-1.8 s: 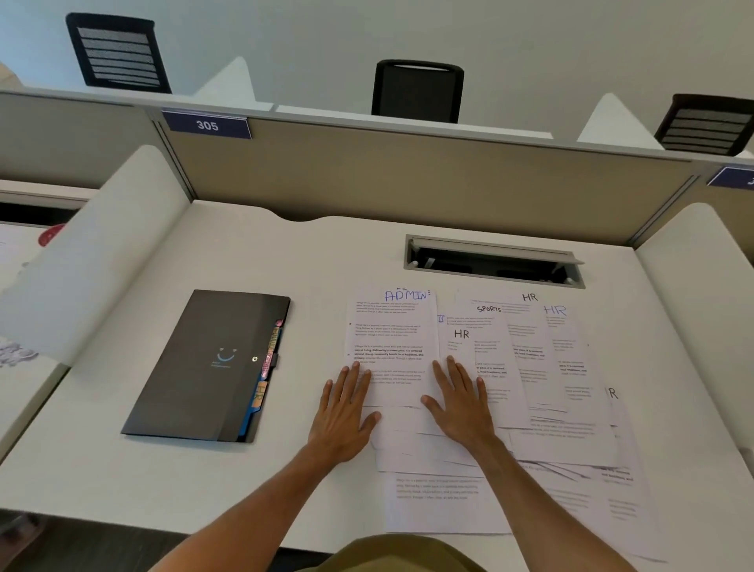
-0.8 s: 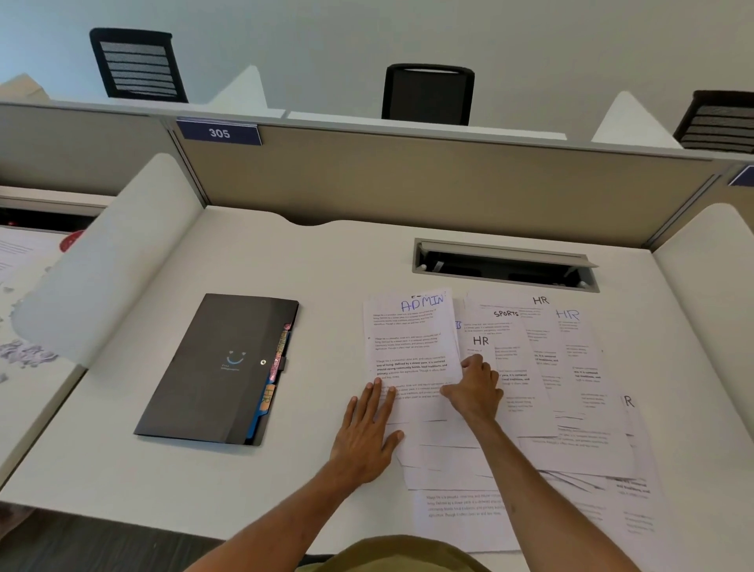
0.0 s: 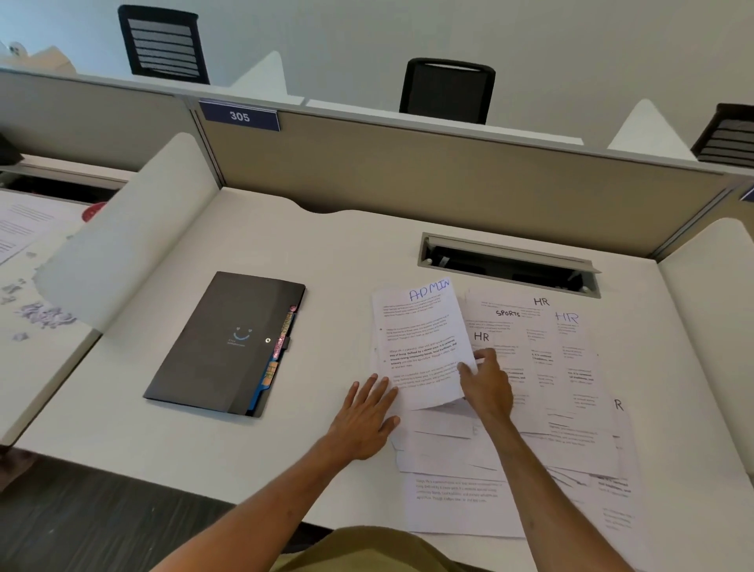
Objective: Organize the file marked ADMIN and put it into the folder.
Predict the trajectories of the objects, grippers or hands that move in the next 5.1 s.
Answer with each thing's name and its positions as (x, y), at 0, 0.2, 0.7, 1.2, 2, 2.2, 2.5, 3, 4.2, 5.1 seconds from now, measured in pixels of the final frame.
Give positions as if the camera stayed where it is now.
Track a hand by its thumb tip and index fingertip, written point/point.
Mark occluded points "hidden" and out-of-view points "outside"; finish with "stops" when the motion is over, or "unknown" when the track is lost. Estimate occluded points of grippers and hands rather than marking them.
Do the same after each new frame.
ADMIN papers: (425, 342) (420, 351) (316, 329) (289, 340) (328, 346) (330, 346) (329, 353) (328, 359) (334, 364) (342, 352)
FINANCE sheet: hidden (381, 329) (381, 329) (381, 329) (386, 334) (373, 345) (289, 347) stops
SPORTS sheet with blue heading: hidden hidden hidden hidden (410, 342) (410, 342) (410, 342) (409, 361) (398, 357) (398, 357)
HR sheet: (482, 343) (482, 343) (482, 343) (482, 343) (482, 343) (482, 343) (482, 343) (482, 343) (452, 388) (458, 374)
left hand: (395, 413)/(392, 382) (389, 400)/(382, 368) (322, 343)/(329, 342) (296, 366)/(299, 348) (305, 372)/(305, 355) (306, 371)/(308, 353) (309, 376)/(311, 359) (305, 381)/(306, 366) (310, 386)/(313, 372) (312, 374)/(319, 360)
right hand: (464, 368)/(470, 363) (465, 375)/(467, 368) (406, 375)/(408, 374) (427, 384)/(444, 377) (435, 382)/(437, 381) (415, 390)/(420, 389) (433, 378)/(442, 393) (455, 389)/(467, 381) (481, 395)/(505, 391) (513, 387)/(509, 375)

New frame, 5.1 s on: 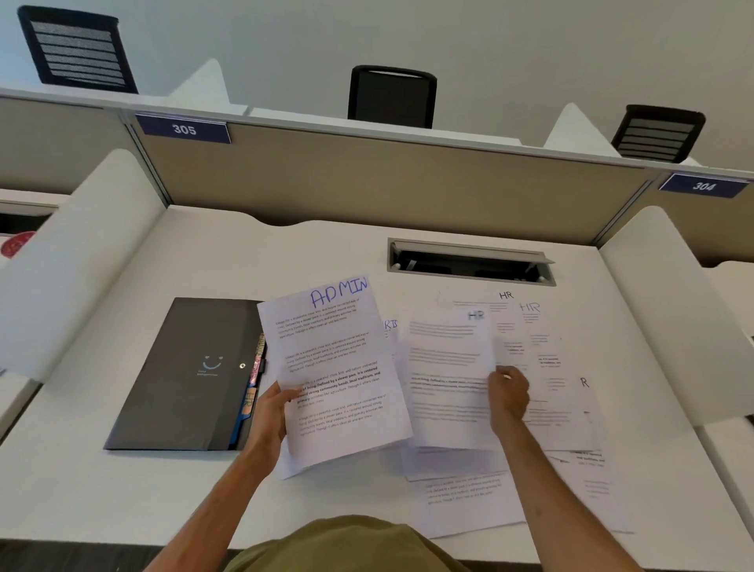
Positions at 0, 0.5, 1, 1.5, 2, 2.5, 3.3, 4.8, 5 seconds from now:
ADMIN papers: (336, 372) (326, 380) (339, 386) (346, 385) (347, 386) (353, 389) (383, 394) (350, 384) (350, 388)
HR sheet: (449, 377) (403, 381) (403, 381) (403, 381) (403, 381) hidden hidden hidden hidden
ADMIN sheet with black heading: hidden (445, 403) (445, 403) (459, 395) (481, 356) (430, 377) hidden hidden hidden
FINANCE sheet: hidden hidden hidden hidden (468, 480) (468, 480) (468, 480) (436, 410) (424, 409)
left hand: (298, 395)/(302, 380) (286, 402)/(289, 386) (309, 400)/(308, 392) (314, 398)/(308, 379) (308, 399)/(307, 381) (332, 397)/(332, 378) (343, 395)/(336, 377) (310, 392)/(311, 376) (309, 398)/(310, 382)
right hand: (495, 380)/(489, 369) (429, 377)/(428, 376) (468, 393)/(489, 390) (503, 381)/(506, 381) (530, 348)/(525, 344) (459, 358)/(456, 357) (434, 367)/(433, 363) (481, 386)/(479, 377) (453, 382)/(451, 372)

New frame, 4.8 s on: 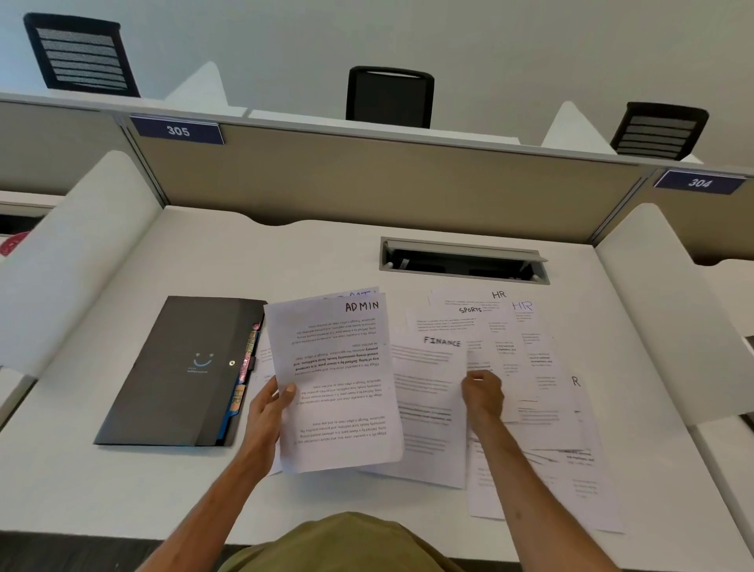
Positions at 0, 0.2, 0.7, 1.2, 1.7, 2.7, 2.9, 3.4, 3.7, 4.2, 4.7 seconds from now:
ADMIN papers: (336, 381) (335, 386) (351, 390) (368, 397) (374, 395) (379, 402) (382, 404) (382, 404) (380, 407) (373, 415) (362, 411)
FINANCE sheet: (424, 408) (413, 407) (422, 464) stops
SPORTS sheet: (471, 342) (471, 342) (471, 362) (535, 358) (470, 375) (447, 380) stops
HR sheet: (503, 344) (503, 344) (503, 344) (503, 344) (503, 344) (518, 363) (521, 366) (528, 342) (520, 359) (497, 378) (468, 363)
left hand: (295, 389)/(297, 374) (294, 395)/(296, 379) (310, 397)/(311, 380) (327, 407)/(325, 392) (333, 409)/(331, 394) (338, 415)/(337, 398) (339, 416)/(338, 400) (341, 417)/(339, 400) (339, 420)/(337, 404) (331, 432)/(330, 414) (318, 429)/(319, 410)
right hand: (469, 384)/(467, 376) (441, 381)/(439, 370) (474, 392)/(508, 387) (559, 400)/(558, 392) (491, 391)/(488, 392) (523, 377)/(536, 372) (532, 379)/(535, 376) (537, 369)/(534, 365) (513, 380)/(512, 376) (469, 386)/(470, 385) (446, 391)/(442, 391)

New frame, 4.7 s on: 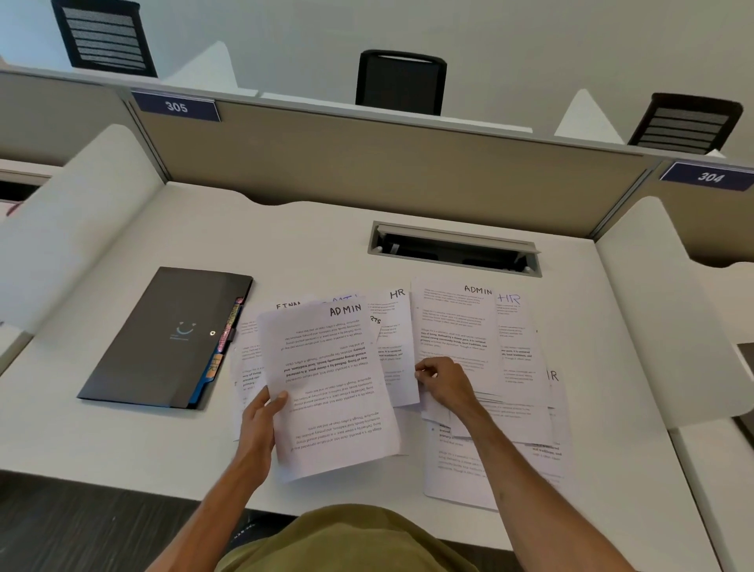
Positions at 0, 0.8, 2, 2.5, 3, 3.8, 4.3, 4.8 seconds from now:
ADMIN papers: (329, 386) (328, 378) (346, 374) (353, 365) (342, 365) (360, 360) (356, 352) (358, 354)
ADMIN sheet with black heading: (457, 342) (453, 338) (405, 336) hidden hidden hidden hidden hidden
FINANCE sheet: hidden hidden (461, 339) (461, 339) (461, 339) (461, 339) (473, 343) (486, 329)
left hand: (283, 399)/(287, 382) (284, 387)/(288, 371) (322, 369)/(322, 357) (303, 353)/(310, 345) (296, 358)/(308, 353) (322, 368)/(317, 347) (322, 360)/(319, 340) (322, 362)/(317, 341)
right hand: (416, 374)/(413, 373) (474, 378)/(508, 370) (450, 372)/(452, 374) (403, 394)/(410, 394) (388, 370)/(386, 362) (480, 387)/(513, 385) (518, 386)/(523, 383) (535, 381)/(533, 376)

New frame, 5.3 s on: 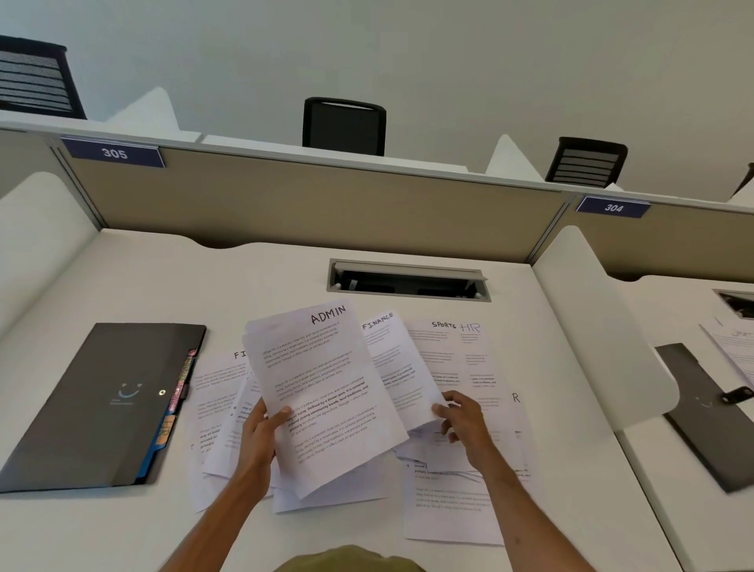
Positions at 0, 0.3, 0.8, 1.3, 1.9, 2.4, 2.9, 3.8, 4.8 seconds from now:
ADMIN papers: (323, 395) (319, 400) (325, 396) (313, 402) (314, 401) (309, 402) (315, 403) (315, 399) (328, 391)
SPORTS sheet: (439, 360) (439, 360) (430, 370) (428, 359) (412, 369) (386, 367) (385, 373) stops
left hand: (288, 413)/(281, 392) (284, 419)/(276, 400) (289, 413)/(282, 394) (279, 420)/(272, 401) (280, 420)/(273, 401) (275, 420)/(269, 402) (281, 420)/(274, 403) (281, 417)/(273, 400) (291, 408)/(287, 387)
right hand: (435, 409)/(435, 405) (428, 398)/(430, 409) (450, 414)/(475, 406) (466, 401)/(466, 393) (452, 396)/(451, 391) (417, 389)/(410, 397) (469, 397)/(483, 392) (496, 410)/(516, 408) (477, 417)/(508, 406)

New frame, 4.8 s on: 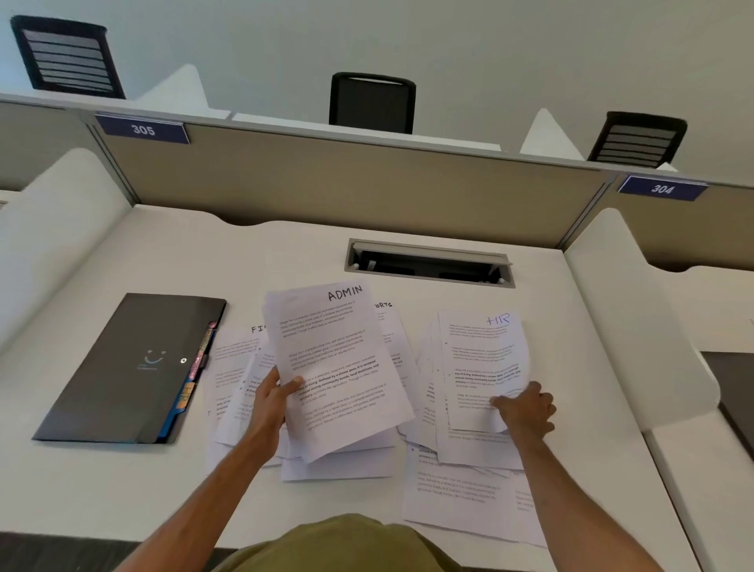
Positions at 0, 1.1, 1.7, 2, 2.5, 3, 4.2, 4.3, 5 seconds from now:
ADMIN papers: (338, 368) (330, 344) (338, 356) (350, 359) (349, 360) (359, 364) (370, 371) (368, 372) (362, 372)
HR sheet with blue heading: (487, 372) (403, 351) (396, 323) stops
ADMIN sheet with black heading: hidden (480, 396) (480, 396) (480, 396) (485, 386) (501, 351) hidden hidden hidden
left hand: (301, 383)/(298, 362) (294, 366)/(290, 347) (302, 371)/(299, 354) (313, 373)/(310, 355) (312, 371)/(310, 353) (322, 372)/(320, 356) (341, 378)/(332, 356) (337, 382)/(329, 358) (332, 382)/(326, 359)
right hand: (491, 405)/(525, 395) (422, 373)/(432, 368) (470, 388)/(473, 380) (485, 409)/(526, 407) (506, 400)/(533, 392) (542, 377)/(540, 368) (402, 362)/(409, 357) (414, 362)/(422, 361) (501, 409)/(533, 410)

